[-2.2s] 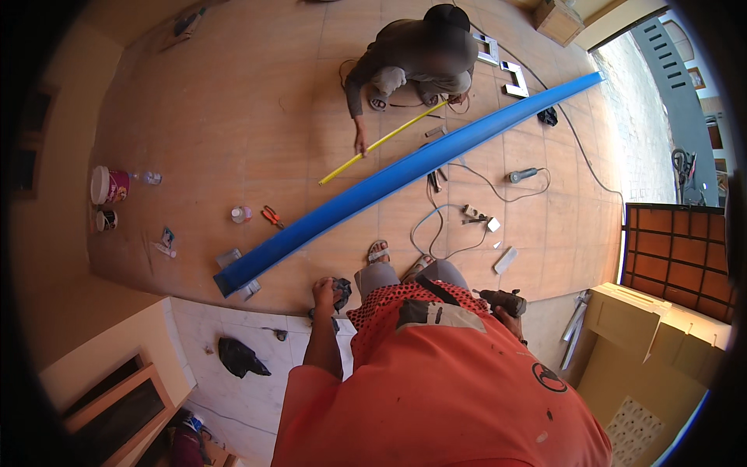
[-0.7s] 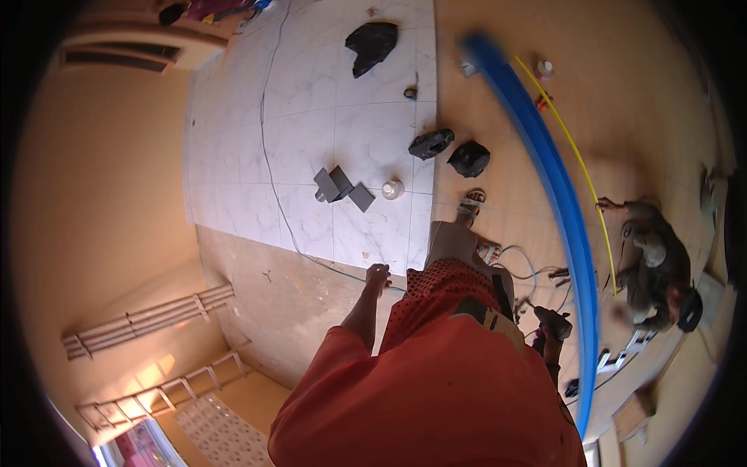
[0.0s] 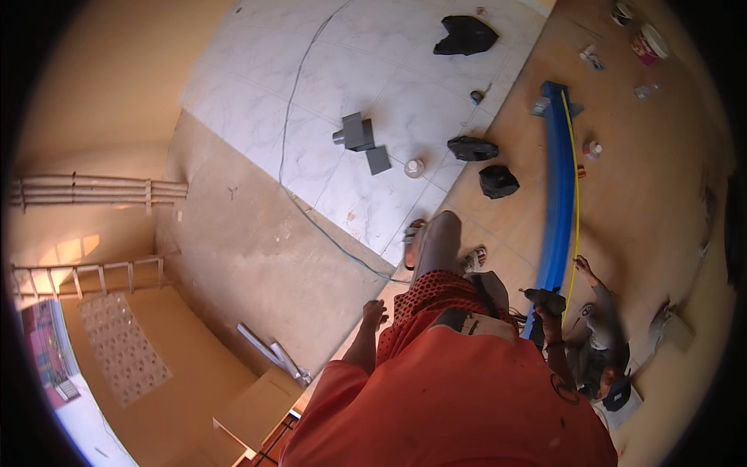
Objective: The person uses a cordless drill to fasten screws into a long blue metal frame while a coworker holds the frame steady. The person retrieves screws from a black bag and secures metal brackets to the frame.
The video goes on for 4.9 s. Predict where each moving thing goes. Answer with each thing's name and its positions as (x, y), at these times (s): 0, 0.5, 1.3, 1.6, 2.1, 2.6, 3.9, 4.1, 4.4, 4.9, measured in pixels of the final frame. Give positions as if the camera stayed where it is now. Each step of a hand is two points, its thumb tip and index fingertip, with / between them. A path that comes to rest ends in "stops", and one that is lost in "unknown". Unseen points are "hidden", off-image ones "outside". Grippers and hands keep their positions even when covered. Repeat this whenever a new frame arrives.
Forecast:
cordless drill: (545, 302) (496, 295) (433, 303) (437, 272) (460, 299) (458, 383) (365, 394) (359, 406) (354, 415) (380, 456)
dark gray gutter outlet fitting: (356, 132) (356, 132) (351, 139) (348, 140) (459, 200) (539, 277) (525, 365) (525, 376) (514, 390) (505, 393)
left hand: (381, 299)/(381, 300) (351, 212)/(346, 211) (345, 142)/(326, 139) (334, 145)/(335, 146) (439, 194)/(444, 194) (536, 261)/(531, 259) (536, 357)/(524, 343) (533, 368)/(529, 356) (522, 383)/(517, 373) (507, 388)/(502, 380)
right hand: (538, 305)/(539, 300) (483, 302)/(488, 296) (420, 305)/(427, 306) (423, 277)/(429, 277) (449, 300)/(454, 297) (456, 375)/(457, 375) (368, 390)/(369, 388) (363, 402)/(363, 400) (357, 412)/(358, 410) (379, 454)/(380, 452)

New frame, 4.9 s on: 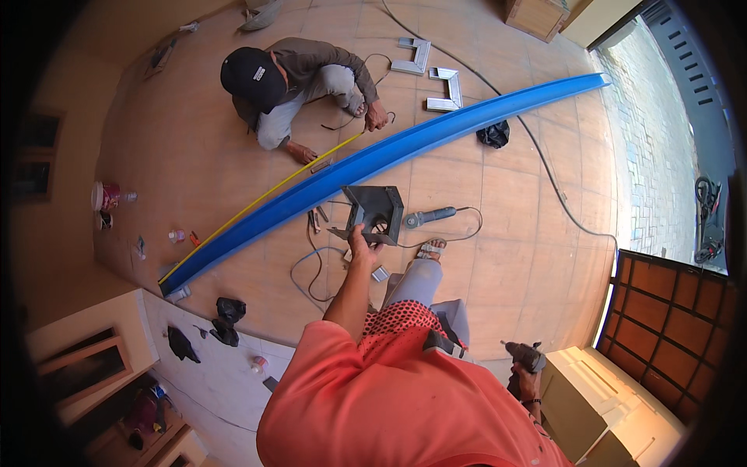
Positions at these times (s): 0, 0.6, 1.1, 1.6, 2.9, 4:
cordless drill: (526, 357) (603, 254) (624, 162) (611, 133) (586, 121) (581, 126)
dark gray gutter outlet fitting: (375, 214) (428, 150) (453, 112) (419, 121) (412, 124) (412, 128)
left hand: (360, 223)/(364, 226) (417, 168)/(412, 178) (435, 146)/(426, 162) (427, 151)/(411, 167) (430, 149)/(418, 157) (424, 171)/(420, 176)
right hand: (516, 365)/(518, 359) (596, 258)/(596, 256) (622, 172)/(619, 166) (605, 135)/(602, 140) (593, 132)/(585, 125) (587, 134)/(579, 129)

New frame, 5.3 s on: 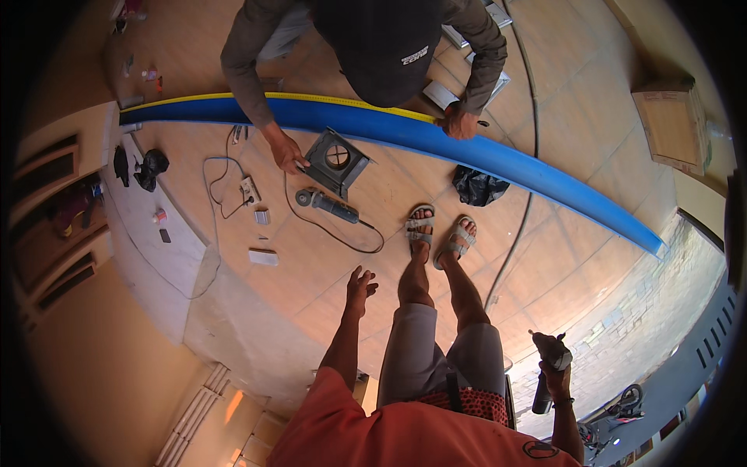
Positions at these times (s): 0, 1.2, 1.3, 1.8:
left hand: (367, 270)/(360, 267) (388, 273)/(383, 267) (387, 273)/(382, 266) (397, 278)/(390, 271)

